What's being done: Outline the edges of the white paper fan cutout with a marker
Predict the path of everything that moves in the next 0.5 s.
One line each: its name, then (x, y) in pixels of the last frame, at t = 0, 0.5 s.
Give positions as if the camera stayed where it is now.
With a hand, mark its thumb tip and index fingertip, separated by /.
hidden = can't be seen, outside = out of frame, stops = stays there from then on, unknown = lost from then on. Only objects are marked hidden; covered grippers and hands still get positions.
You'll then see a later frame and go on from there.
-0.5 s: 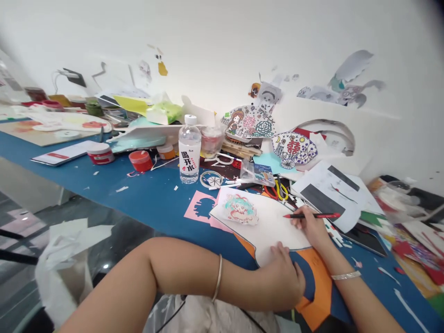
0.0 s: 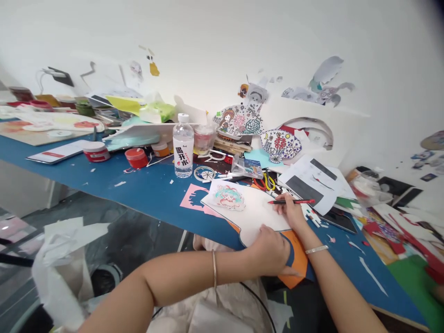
left hand: (302, 279)/(279, 242) (293, 283)/(279, 241)

